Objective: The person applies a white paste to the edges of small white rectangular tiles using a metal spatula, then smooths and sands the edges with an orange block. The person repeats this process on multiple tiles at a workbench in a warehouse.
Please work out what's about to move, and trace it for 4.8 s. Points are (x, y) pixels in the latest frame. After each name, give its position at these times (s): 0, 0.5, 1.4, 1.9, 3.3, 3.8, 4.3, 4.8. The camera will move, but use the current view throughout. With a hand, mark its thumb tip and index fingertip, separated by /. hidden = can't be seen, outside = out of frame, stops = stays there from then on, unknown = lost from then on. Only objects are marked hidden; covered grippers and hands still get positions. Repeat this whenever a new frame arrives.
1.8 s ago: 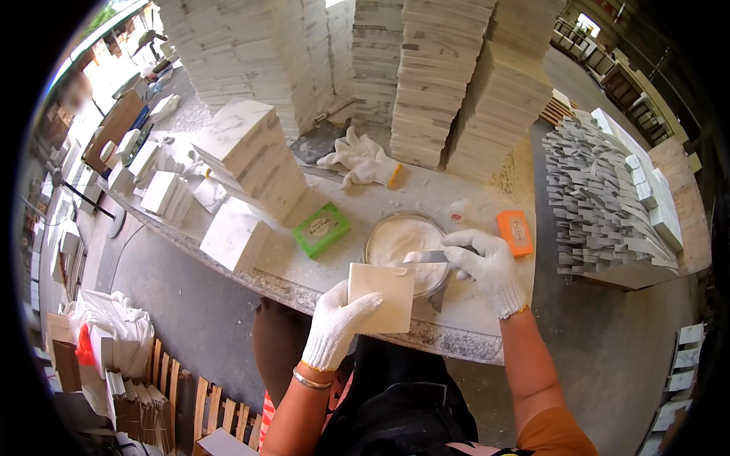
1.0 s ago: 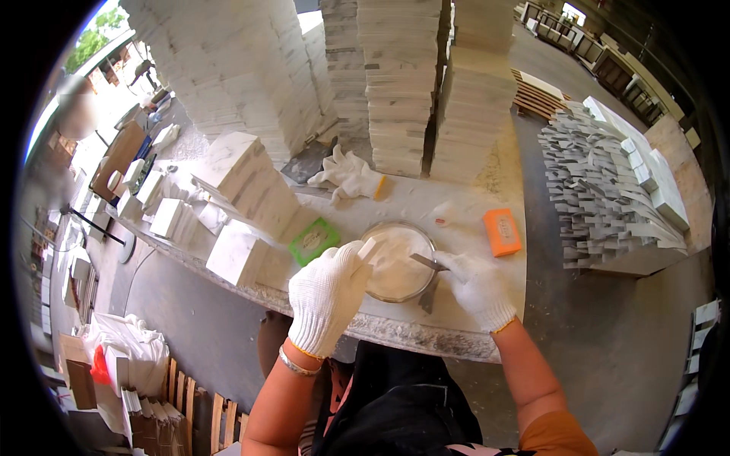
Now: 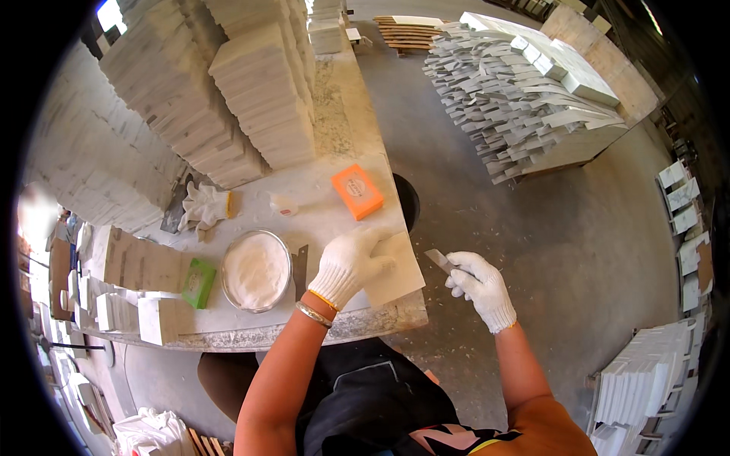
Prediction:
small metal spatula blade: (440, 261) (403, 251) (412, 272) (407, 273) (409, 281) (410, 287) (410, 297) (439, 265)
left hand: (390, 262)/(387, 234) (386, 306)/(372, 250) (386, 305)/(375, 251) (386, 304)/(374, 252) (387, 304)/(373, 252) (387, 303)/(373, 252) (387, 304)/(374, 251) (405, 298)/(393, 241)
right hand: (457, 275)/(451, 265) (421, 258)/(415, 245) (436, 279)/(424, 265) (431, 281)/(419, 266) (429, 285)/(418, 274) (428, 286)/(419, 277) (432, 300)/(424, 288) (450, 279)/(445, 262)

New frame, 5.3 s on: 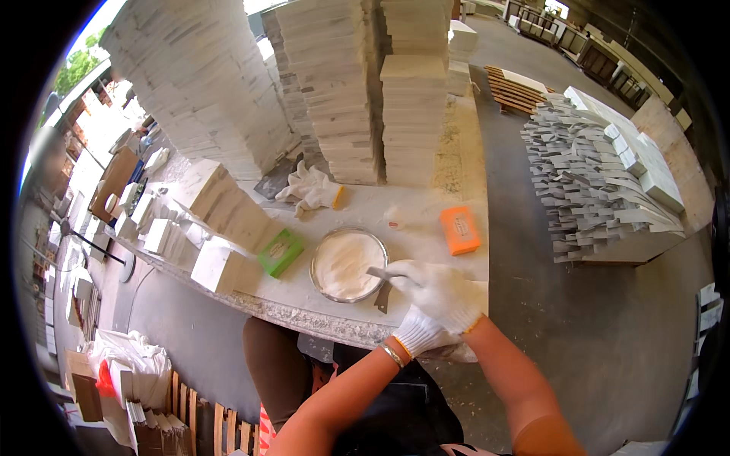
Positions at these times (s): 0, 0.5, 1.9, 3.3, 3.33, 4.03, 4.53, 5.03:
orange sanding block: (460, 229) (455, 222) (502, 319) (501, 306) (501, 301) (505, 317) (501, 312) (511, 274)
left hand: (459, 330)/(458, 294) (464, 329)/(472, 285) (466, 333)/(479, 288) stops
right hand: (394, 283)/(387, 270) (444, 238)/(460, 211) (498, 326)/(511, 298) (496, 311)/(507, 289) (498, 306)/(506, 286) (505, 315)/(509, 294) (493, 318)/(509, 288) (515, 268)/(516, 253)

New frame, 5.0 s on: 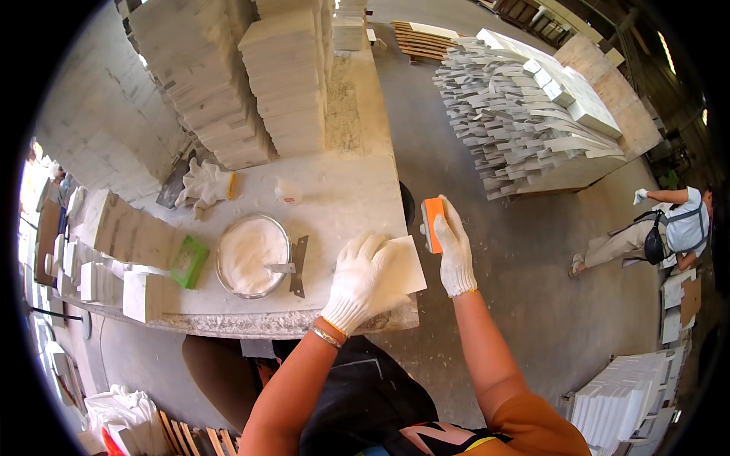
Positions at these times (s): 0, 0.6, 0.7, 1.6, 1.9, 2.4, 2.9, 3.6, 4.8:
white square tile: (399, 268) (369, 307) (367, 306) (316, 325) (330, 329) (320, 332) (335, 352) (324, 350) (322, 367)
orange sanding block: (433, 225) (351, 211) stops
left hand: (401, 293)/(397, 245) (374, 334)/(349, 289) (374, 334)/(348, 293) (342, 354)/(290, 311) (351, 361)/(304, 311) (344, 361)/(296, 317) (351, 375)/(310, 339) (349, 380)/(296, 335) (330, 409)/(319, 332)
right hand: (436, 217)/(437, 201) (372, 277)/(373, 248) (375, 301)/(372, 274) (371, 375)/(357, 336) (373, 346)/(352, 315) (380, 363)/(362, 361) (341, 337)/(334, 306) (375, 370)/(363, 329) (352, 356)/(326, 340)

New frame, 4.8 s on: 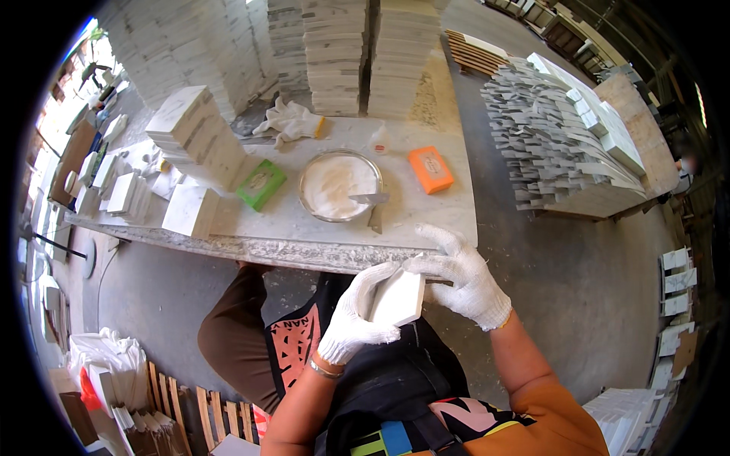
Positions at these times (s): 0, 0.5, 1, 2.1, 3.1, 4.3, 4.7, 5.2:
white square tile: (396, 296) (406, 285) (390, 271) (418, 215) (431, 218) stops
small metal spatula blade: (368, 198) (368, 198) (368, 198) (443, 190) (419, 213) (429, 194) (431, 188) (433, 184)
left hand: (401, 338)/(391, 267) (401, 310)/(399, 279) (372, 283)/(375, 266) (405, 230)/(403, 212) (418, 245)/(418, 227) (420, 243)/(421, 213) stops
right hand: (424, 290)/(412, 263) (417, 293)/(419, 269) (404, 241)/(407, 221) (456, 201)/(452, 201) (437, 232)/(433, 208) (444, 218)/(437, 195) (447, 210)/(441, 188) (446, 206)/(441, 187)

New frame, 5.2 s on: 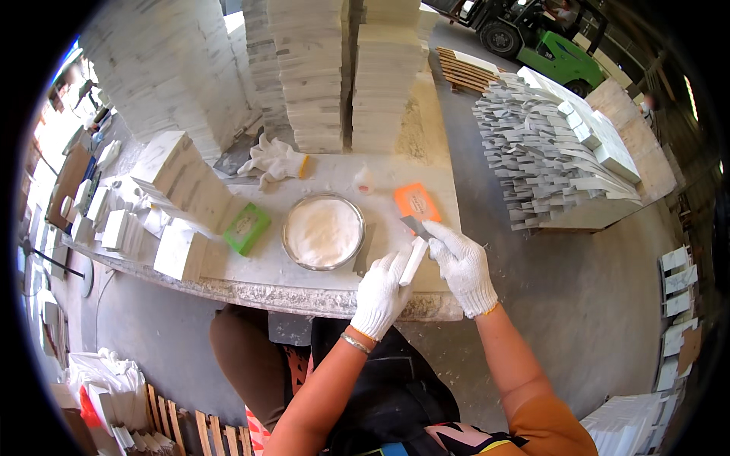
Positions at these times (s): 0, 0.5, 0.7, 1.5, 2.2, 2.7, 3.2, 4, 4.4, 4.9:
white square tile: (414, 260) (415, 260) (415, 254) (422, 276) (408, 273) (404, 272) (408, 268) (409, 311) (402, 300) (441, 283)
small metal spatula blade: (416, 228) (417, 229) (374, 302) (443, 252) (393, 271) (430, 268) (467, 264) (426, 284) (424, 295) (469, 266)
left hand: (404, 279)/(407, 253) (406, 278)/(408, 254) (407, 280)/(405, 253) (409, 280)/(408, 268) (398, 284)/(392, 268) (391, 281)/(396, 266) (396, 267)/(396, 260) (397, 278)/(400, 284) (390, 274)/(394, 278) (444, 254)/(435, 235)
right hand: (431, 249)/(425, 229) (430, 253)/(422, 233) (408, 302)/(396, 282) (455, 270)/(448, 250) (417, 262)/(396, 258) (452, 264)/(432, 258) (482, 267)/(472, 255) (448, 291)/(439, 280) (448, 296)/(441, 284) (481, 278)/(476, 262)

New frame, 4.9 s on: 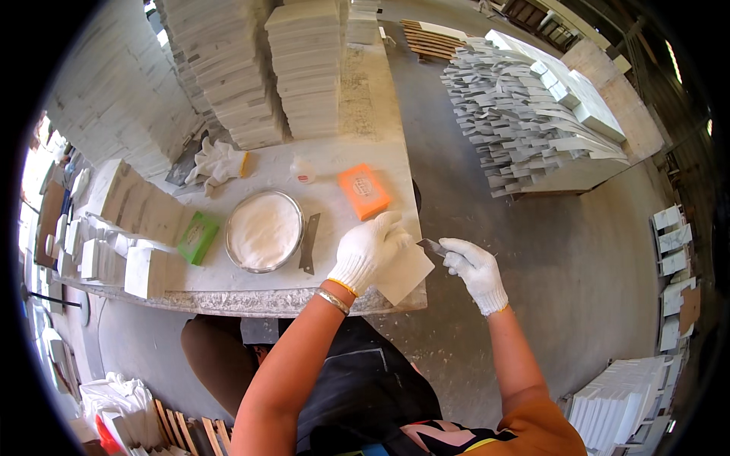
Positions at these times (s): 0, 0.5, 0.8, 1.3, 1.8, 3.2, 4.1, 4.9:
white square tile: (403, 269) (403, 264) (404, 263) (404, 262) (402, 263) (406, 258) (317, 331) (306, 342)
small metal spatula blade: (433, 247) (415, 253) (417, 258) (422, 250) (415, 258) (403, 277) hidden (334, 259)
left hand: (402, 238)/(392, 218) (403, 299)/(388, 245) (403, 299)/(386, 246) (400, 296)/(386, 245) (401, 297)/(389, 245) (403, 296)/(389, 244) (266, 345)/(324, 310) (299, 357)/(315, 334)
right hand: (449, 259)/(442, 242) (434, 261)/(427, 250) (437, 267)/(430, 254) (437, 264)/(434, 248) (431, 273)/(426, 256) (420, 290)/(415, 271) (347, 322)/(344, 285) (323, 285)/(327, 246)

